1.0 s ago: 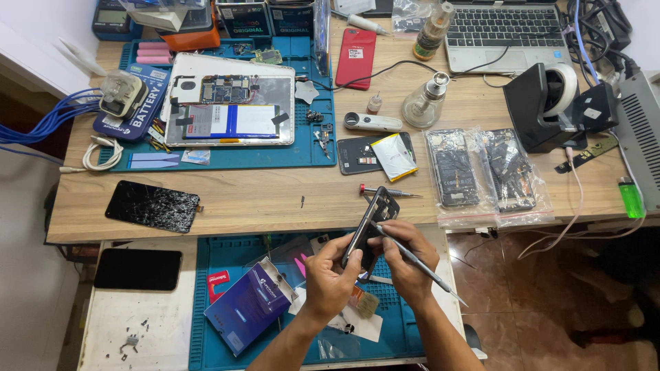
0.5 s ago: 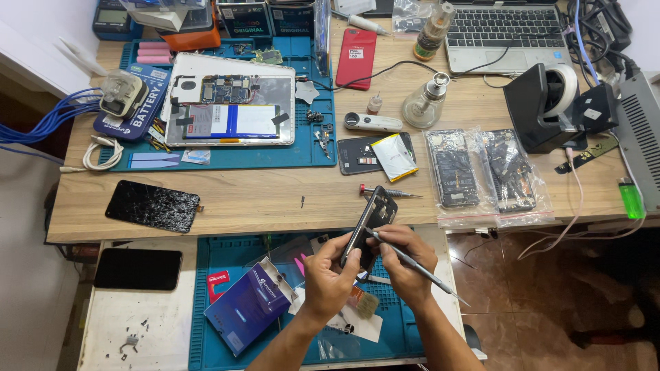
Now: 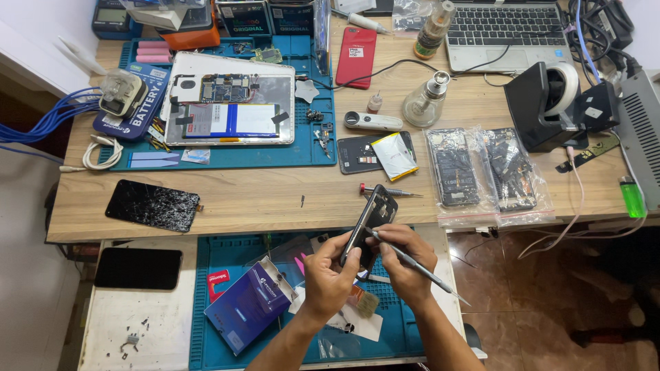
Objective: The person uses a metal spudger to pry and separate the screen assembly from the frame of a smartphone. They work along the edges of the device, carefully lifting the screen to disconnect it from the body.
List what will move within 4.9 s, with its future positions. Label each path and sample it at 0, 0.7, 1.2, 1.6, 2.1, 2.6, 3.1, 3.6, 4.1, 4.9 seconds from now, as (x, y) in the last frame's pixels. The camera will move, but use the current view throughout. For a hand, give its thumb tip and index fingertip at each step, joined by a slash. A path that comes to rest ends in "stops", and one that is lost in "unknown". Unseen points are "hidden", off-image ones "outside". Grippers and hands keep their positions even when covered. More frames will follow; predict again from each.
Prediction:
black smartphone frame: (369, 226) (370, 226) (370, 227) (371, 226) (369, 226) (369, 225) (369, 225) (369, 225) (382, 233) (380, 239)
metal spudger: (417, 266) (417, 264) (418, 267) (417, 269) (416, 272) (415, 272) (415, 272) (432, 254) (425, 259) (421, 258)
left hand: (359, 250)/(359, 231) (360, 251)/(359, 230) (361, 252)/(359, 231) (360, 251)/(359, 232) (358, 251)/(358, 231) (358, 250)/(357, 232) (357, 251)/(357, 231) (350, 246)/(348, 230) (353, 245)/(355, 235) (355, 255)/(357, 250)
right hand: (381, 243)/(378, 236) (382, 242)/(379, 235) (382, 243)/(379, 236) (380, 246)/(377, 241) (377, 249)/(375, 244) (376, 249)/(374, 244) (375, 249)/(373, 243) (414, 225)/(424, 208) (399, 236)/(419, 230) (390, 234)/(407, 229)

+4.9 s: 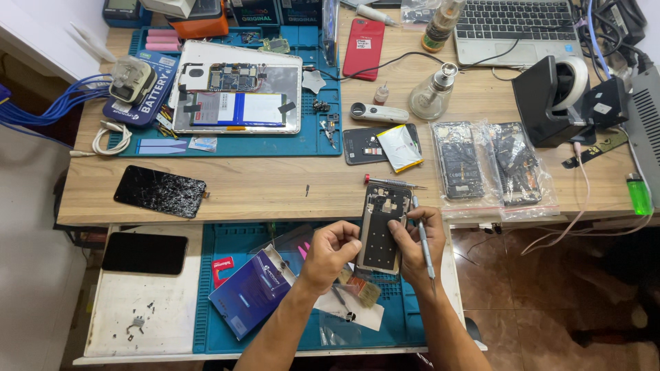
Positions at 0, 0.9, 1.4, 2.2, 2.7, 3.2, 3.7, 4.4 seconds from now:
black smartphone frame: (384, 228) (391, 227) (378, 232) (378, 236) (392, 227) (356, 224) (366, 194) (201, 121)
metal spudger: (425, 247) (429, 249) (414, 258) (410, 255) (428, 248) (392, 240) (406, 211) (376, 122)
left hand: (359, 243)/(361, 238) (365, 249)/(370, 227) (355, 224)/(358, 248) (353, 223)/(352, 253) (365, 245)/(370, 224) (334, 206)/(335, 235) (305, 190)/(313, 187) (191, 140)/(192, 129)
right hand: (394, 223)/(411, 219) (402, 224)/(417, 219) (388, 230)/(403, 225) (387, 234)/(402, 231) (404, 221)/(420, 218) (367, 218)/(379, 211) (380, 189)/(394, 183) (357, 123)/(358, 122)

